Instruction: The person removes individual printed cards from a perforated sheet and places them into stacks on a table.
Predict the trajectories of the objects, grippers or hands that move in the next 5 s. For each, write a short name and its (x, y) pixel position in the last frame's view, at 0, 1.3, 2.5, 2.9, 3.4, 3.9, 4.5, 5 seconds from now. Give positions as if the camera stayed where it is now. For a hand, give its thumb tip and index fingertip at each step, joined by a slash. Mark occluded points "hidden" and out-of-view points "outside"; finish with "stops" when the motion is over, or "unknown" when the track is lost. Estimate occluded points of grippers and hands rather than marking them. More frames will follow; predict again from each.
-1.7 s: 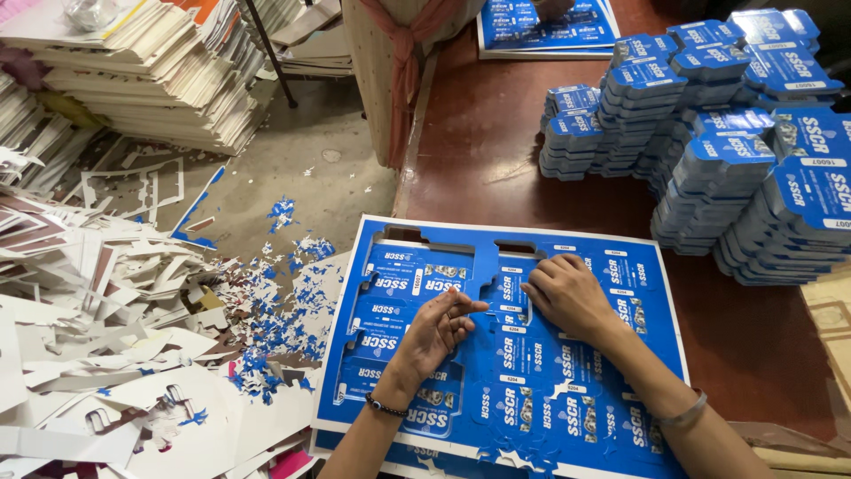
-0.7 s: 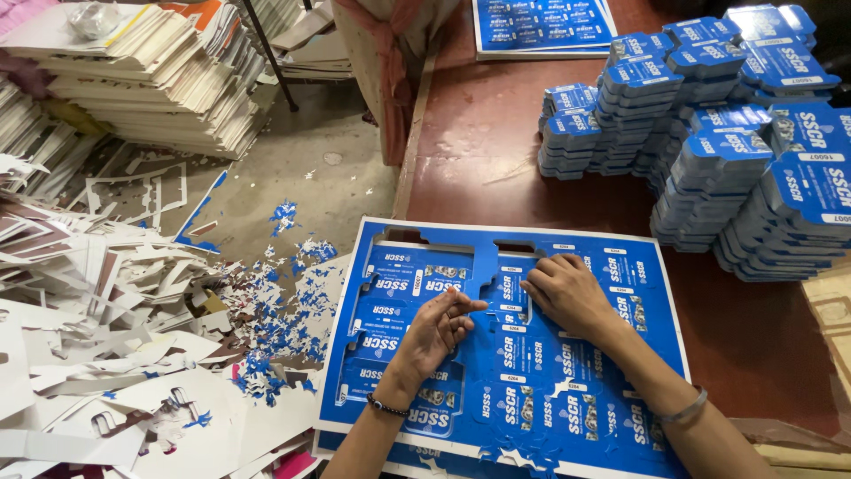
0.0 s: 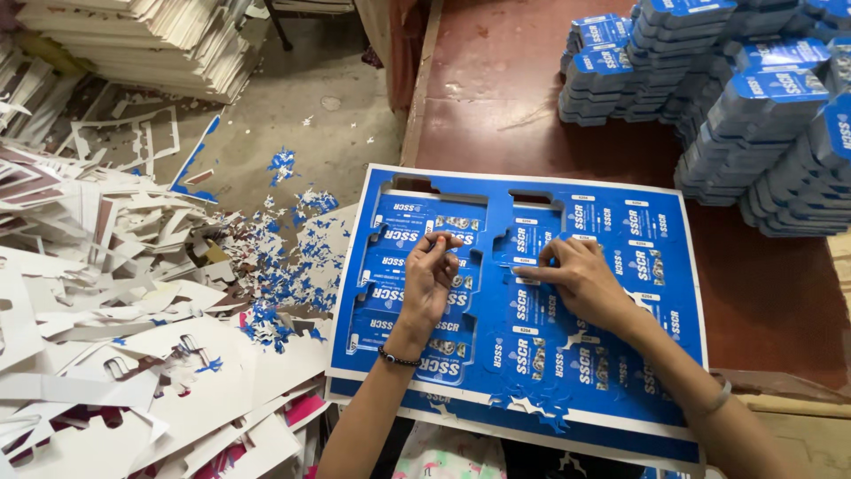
blue printed perforated sheet stack: (519, 293) (530, 294) (533, 279) (529, 279) (524, 279) (521, 283) (513, 290) (519, 286)
bunch of blue die-cut cards: (581, 239) (581, 239) (597, 218) (608, 227) (594, 217) (584, 219) (576, 232) (577, 228)
left hand: (441, 237)/(447, 236) (569, 198)/(568, 203) (612, 200)/(611, 200) (615, 205)/(620, 200) (596, 197)/(605, 195) (560, 152)/(585, 178) (555, 157)/(568, 174) (556, 156)/(569, 177)
right hand: (550, 276)/(517, 275) (596, 165)/(616, 183) (628, 146)/(633, 166) (665, 125)/(661, 166) (596, 152)/(588, 175) (563, 170)/(602, 176) (553, 195)/(570, 177) (567, 180)/(575, 183)

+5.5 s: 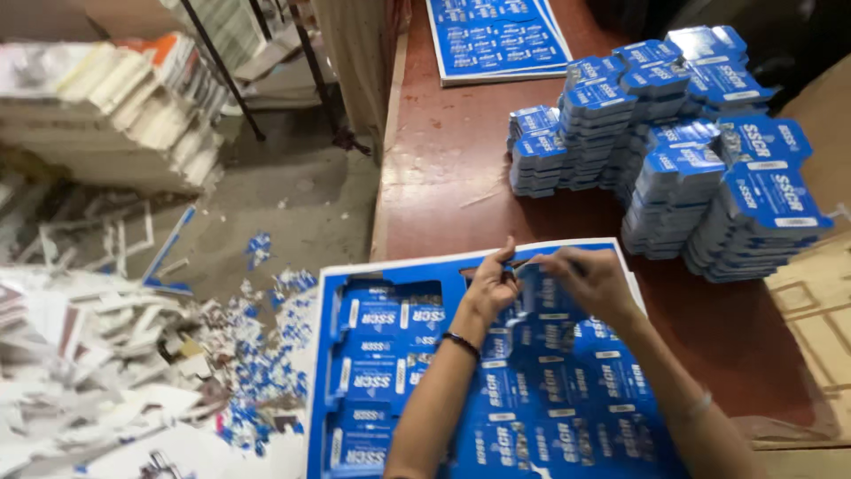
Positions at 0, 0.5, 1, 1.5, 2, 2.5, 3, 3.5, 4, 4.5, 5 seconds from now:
blue printed perforated sheet stack: (485, 370) (489, 371) (491, 376) (492, 366) (488, 371) (483, 382) (485, 387) (478, 413) stops
bunch of blue die-cut cards: (547, 301) (553, 402) (594, 324) (532, 360) (566, 304) (575, 299) (699, 214) (544, 374) (522, 398) (507, 365) (534, 432)
left hand: (514, 231)/(530, 246) (505, 235)/(538, 255) (519, 249)/(535, 269) (521, 258)/(526, 284) (522, 257)/(506, 283) (520, 266)/(522, 281) (577, 421)/(578, 364) (524, 401)/(496, 365) (506, 420)/(487, 400) (482, 386)/(491, 381) (512, 474)/(481, 414)
right hand: (544, 258)/(544, 260) (568, 420)/(561, 412) (619, 327)/(615, 305) (544, 393)/(527, 375) (589, 308)/(584, 293) (590, 298)/(592, 277) (681, 259)/(690, 240) (575, 385)/(575, 362) (547, 412)/(560, 371) (548, 409)/(537, 371) (568, 447)/(565, 426)

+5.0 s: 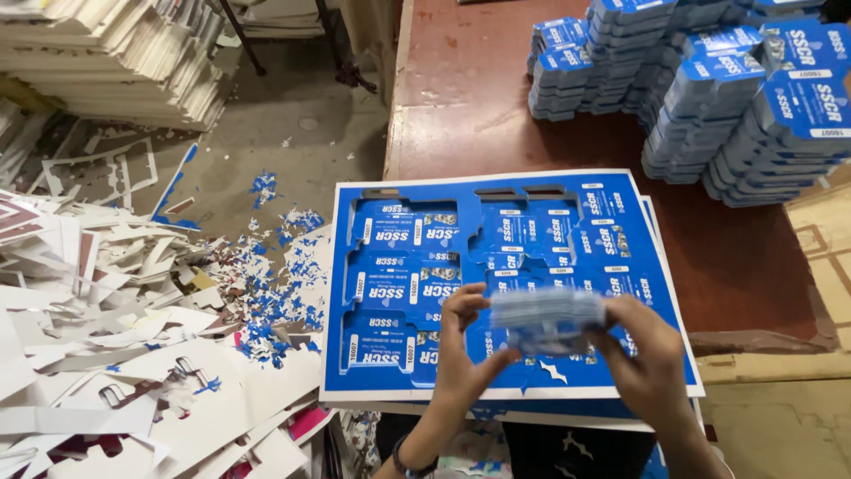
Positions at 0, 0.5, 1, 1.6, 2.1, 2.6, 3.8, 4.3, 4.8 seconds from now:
bunch of blue die-cut cards: (547, 319) (497, 384) (541, 441) (532, 440) (538, 448) (542, 460) (497, 448) (480, 347) (542, 322)
left hand: (525, 353)/(496, 305) (514, 385)/(494, 375) (559, 441)/(557, 424) (553, 445)/(546, 426) (580, 470)/(577, 461) (570, 471)/(570, 467) (470, 414)/(513, 427) (449, 329)/(465, 287) (507, 330)/(483, 282)
right hand: (580, 331)/(578, 312) (545, 380)/(536, 359) (585, 421)/(557, 404) (563, 419)/(552, 404) (566, 422)/(546, 440) (587, 434)/(565, 451) (664, 377)/(667, 388) (569, 423)/(572, 358) (585, 328)/(579, 313)

